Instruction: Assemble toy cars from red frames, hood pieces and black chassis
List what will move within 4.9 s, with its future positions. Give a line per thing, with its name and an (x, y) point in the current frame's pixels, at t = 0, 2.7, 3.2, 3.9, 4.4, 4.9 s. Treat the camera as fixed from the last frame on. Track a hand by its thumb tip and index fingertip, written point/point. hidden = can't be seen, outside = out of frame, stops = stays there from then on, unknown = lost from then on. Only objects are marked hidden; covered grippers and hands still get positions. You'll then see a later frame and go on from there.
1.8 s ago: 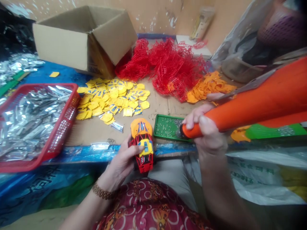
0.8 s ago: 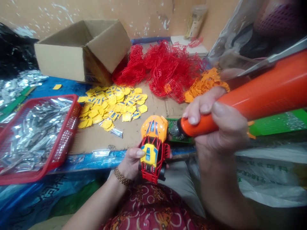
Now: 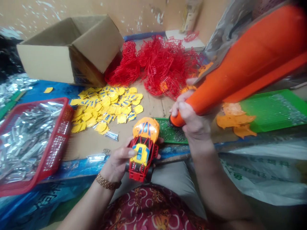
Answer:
orange electric screwdriver: (233, 72) (215, 79) (218, 90) hidden hidden hidden
left hand: (140, 154)/(154, 140) (138, 150)/(142, 139) (139, 149)/(142, 139) (146, 149)/(143, 137) (142, 145)/(139, 134) (142, 145)/(140, 136)
right hand: (175, 99)/(186, 93) (165, 104)/(174, 100) unknown

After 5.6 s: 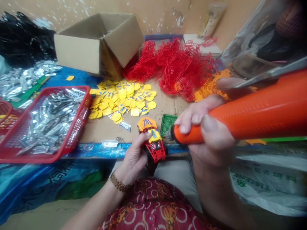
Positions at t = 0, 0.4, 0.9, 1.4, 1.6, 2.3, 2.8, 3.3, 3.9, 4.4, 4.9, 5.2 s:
orange electric screwdriver: (247, 116) (247, 114) (245, 113) (240, 111) (239, 109) (242, 115) (242, 116) (241, 117) hidden (245, 118) stops
right hand: (199, 110)/(199, 113) (194, 112)/(208, 96) (192, 115)/(205, 98) (189, 116)/(202, 122) (189, 114)/(199, 119) (199, 112)/(206, 119) (201, 113)/(213, 111) (193, 119)/(213, 118) (204, 118)/(233, 114) (207, 116)/(227, 87) (201, 122)/(222, 118) (200, 122)/(215, 131)

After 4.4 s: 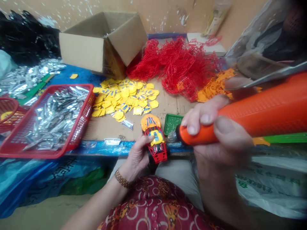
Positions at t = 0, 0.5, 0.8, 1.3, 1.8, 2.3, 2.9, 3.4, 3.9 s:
orange electric screwdriver: (252, 116) (252, 115) (250, 115) (250, 118) (247, 118) (242, 124) (254, 124) (269, 115) (275, 97)
right hand: (212, 114)/(234, 85) (206, 120)/(228, 115) (205, 120)/(220, 129) (199, 120)/(214, 133) (200, 118)/(217, 116) (193, 121)/(210, 109) (198, 124)/(205, 122) (223, 114)/(236, 119) (214, 108)/(224, 110)

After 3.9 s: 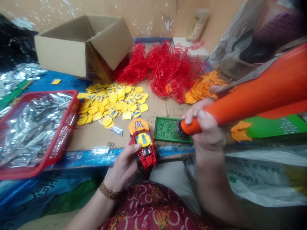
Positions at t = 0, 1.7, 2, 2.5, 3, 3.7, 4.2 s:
red, orange and yellow toy car: (143, 142) (142, 141) (143, 141) (146, 143) (146, 144) (149, 146) (150, 147)
orange electric screwdriver: (247, 101) (230, 93) (232, 91) (227, 120) (204, 125) hidden (211, 124)
left hand: (142, 144)/(144, 134) (141, 143)/(143, 132) (141, 144)/(143, 133) (143, 144)/(146, 132) (145, 146)/(148, 130) (146, 146)/(151, 134) (146, 147)/(150, 135)
right hand: (196, 112)/(206, 113) (181, 111)/(192, 104) (181, 110)/(191, 104) (208, 108)/(213, 118) (173, 124)/(182, 125) (178, 123)/(192, 101) (175, 122)/(180, 133)

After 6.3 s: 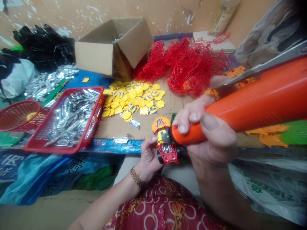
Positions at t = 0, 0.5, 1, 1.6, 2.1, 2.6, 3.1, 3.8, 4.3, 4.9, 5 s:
orange electric screwdriver: (242, 107) (242, 107) (239, 107) (241, 109) (246, 108) (251, 113) (254, 113) (253, 111) (258, 113) stops
left hand: (160, 137)/(166, 127) (160, 138)/(167, 130) (159, 137)/(166, 128) (160, 137)/(167, 128) (162, 139)/(166, 129) (167, 144)/(166, 128) (171, 147)/(163, 127) (172, 147)/(163, 125) (168, 143)/(165, 126) (164, 140)/(164, 125) (164, 140)/(164, 125)
right hand: (192, 111)/(202, 110) (196, 112)/(211, 105) (194, 114)/(203, 121) (196, 113)/(202, 117) (200, 114)/(212, 109) (205, 117)/(222, 115) (206, 120)/(218, 114) (208, 117)/(222, 103) (211, 119)/(231, 100) (208, 117)/(231, 88) (210, 120)/(240, 82)

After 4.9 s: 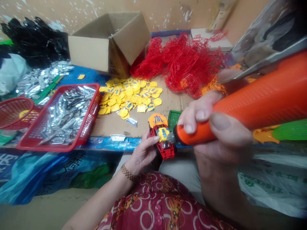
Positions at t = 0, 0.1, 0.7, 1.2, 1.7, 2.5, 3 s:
right hand: (202, 112)/(224, 83) (204, 115)/(233, 76) (197, 117)/(224, 83) (198, 117)/(224, 84) (200, 117)/(220, 91) (200, 117)/(220, 90) (205, 116)/(208, 130)

